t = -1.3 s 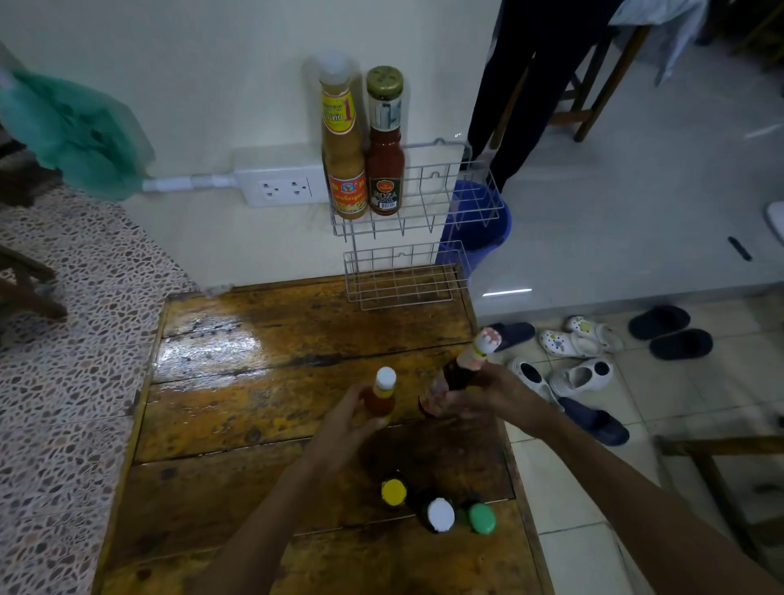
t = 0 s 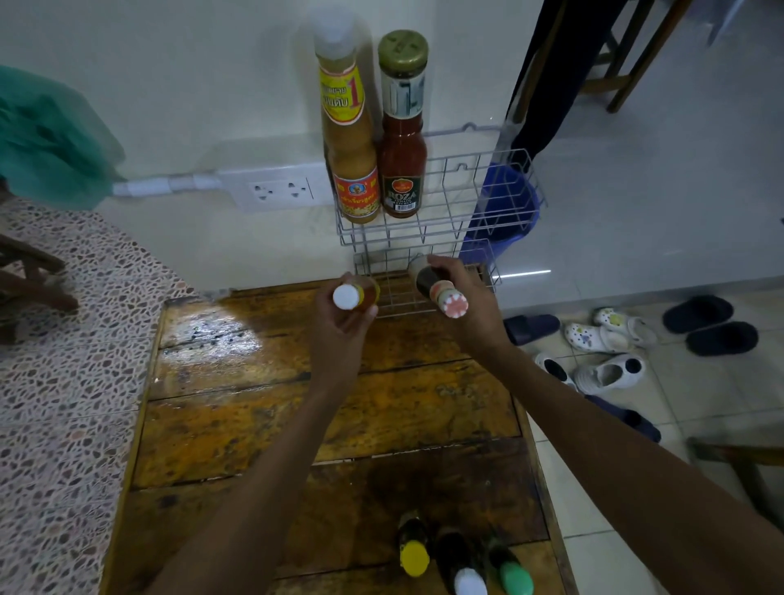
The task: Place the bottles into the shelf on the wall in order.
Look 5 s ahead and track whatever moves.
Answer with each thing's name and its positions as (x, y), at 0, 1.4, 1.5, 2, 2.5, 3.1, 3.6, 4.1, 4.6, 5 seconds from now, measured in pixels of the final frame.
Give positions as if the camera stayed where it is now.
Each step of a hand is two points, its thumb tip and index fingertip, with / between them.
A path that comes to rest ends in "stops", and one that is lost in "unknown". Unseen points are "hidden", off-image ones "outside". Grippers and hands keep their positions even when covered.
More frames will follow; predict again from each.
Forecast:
small orange chili sauce bottle with white cap: (359, 294) (368, 259) stops
small dark sauce bottle with pink label and red-white cap: (436, 286) (397, 256) stops
dark seasoning bottle with yellow cap and label: (413, 543) (413, 543) (413, 543) (413, 543) (413, 543) (407, 536) (394, 421) (415, 319) (407, 286) (419, 274)
small bottle with green cap and label: (508, 568) (508, 568) (508, 568) (508, 568) (508, 568) (509, 546) (534, 424) (499, 360) (475, 295) (472, 267)
left hand: (373, 311)/(347, 280) (379, 272)/(359, 257) (379, 272)/(359, 257) (370, 294)/(339, 272) (361, 540)/(374, 502) (422, 572)/(415, 520) (419, 446)/(395, 399) (439, 331)/(413, 307) (427, 292)/(407, 267) (440, 286)/(418, 262)
right hand: (432, 304)/(432, 260) (404, 268)/(406, 238) (403, 269)/(406, 240) (418, 285)/(433, 251) (497, 474)/(492, 456) (512, 593)/(502, 542) (532, 454)/(538, 411) (486, 370)/(497, 338) (469, 302)/(474, 280) (456, 279)/(482, 254)

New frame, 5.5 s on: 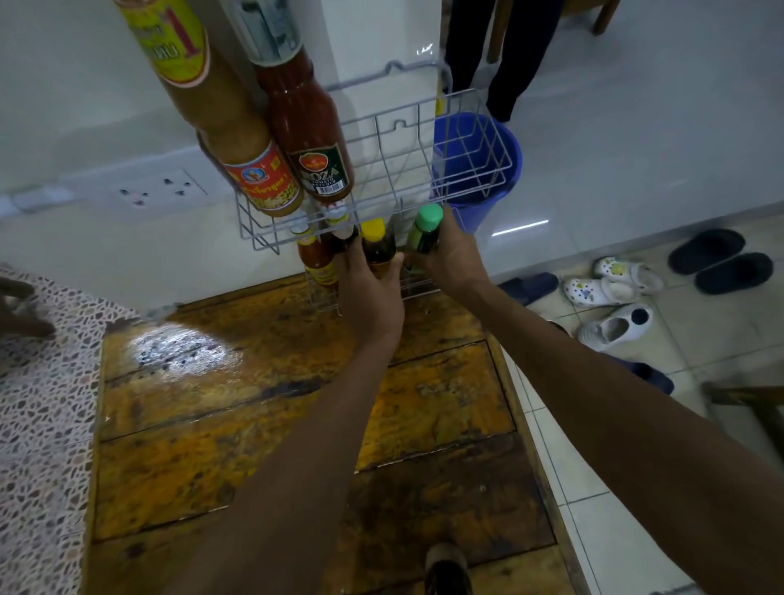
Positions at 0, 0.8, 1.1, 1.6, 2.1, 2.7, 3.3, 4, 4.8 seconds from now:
dark seasoning bottle with yellow cap and label: (379, 247) (377, 229) stops
small bottle with green cap and label: (424, 234) (410, 231) stops
dark brown sauce bottle with wide white cap: (447, 573) (447, 573) (447, 573) (447, 573) (447, 573) (447, 573) (447, 573) (473, 428) (466, 251)
left hand: (402, 254)/(364, 238) (379, 254)/(369, 255) (381, 254)/(373, 259) (380, 262)/(377, 270) (378, 263)/(377, 270) (378, 256)/(370, 261) (393, 469)/(393, 429) (448, 508)/(436, 453) (431, 346)/(404, 308)
right hand: (405, 255)/(427, 214) (404, 250)/(417, 214) (404, 249)/(415, 214) (406, 250)/(413, 215) (405, 251)/(416, 215) (404, 250)/(418, 215) (466, 480)/(457, 428) (457, 494)/(457, 456) (442, 282)/(464, 247)

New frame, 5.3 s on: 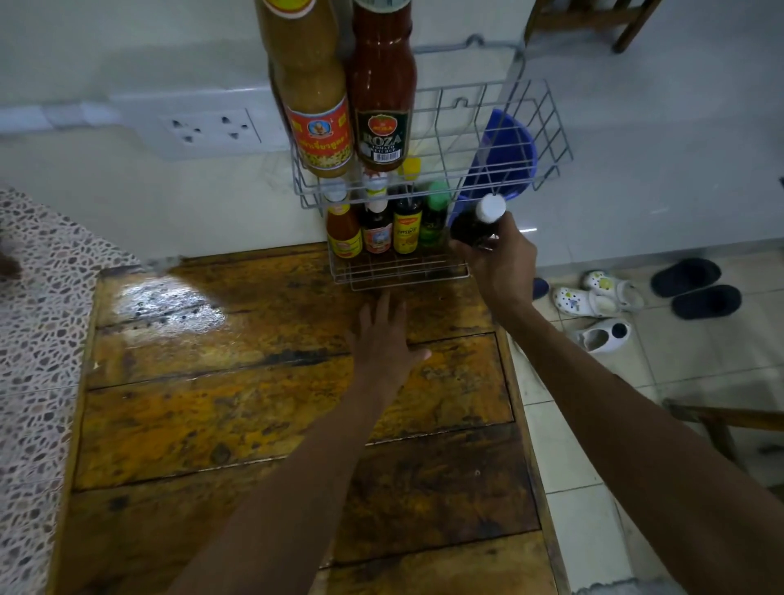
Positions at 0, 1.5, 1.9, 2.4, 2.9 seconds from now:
dark brown sauce bottle with wide white cap: (475, 227) (470, 197) (474, 184) stops
right hand: (454, 239)/(481, 215) (459, 230)/(478, 205) (427, 228)/(437, 206) (407, 199)/(420, 205) (399, 195)/(416, 186)

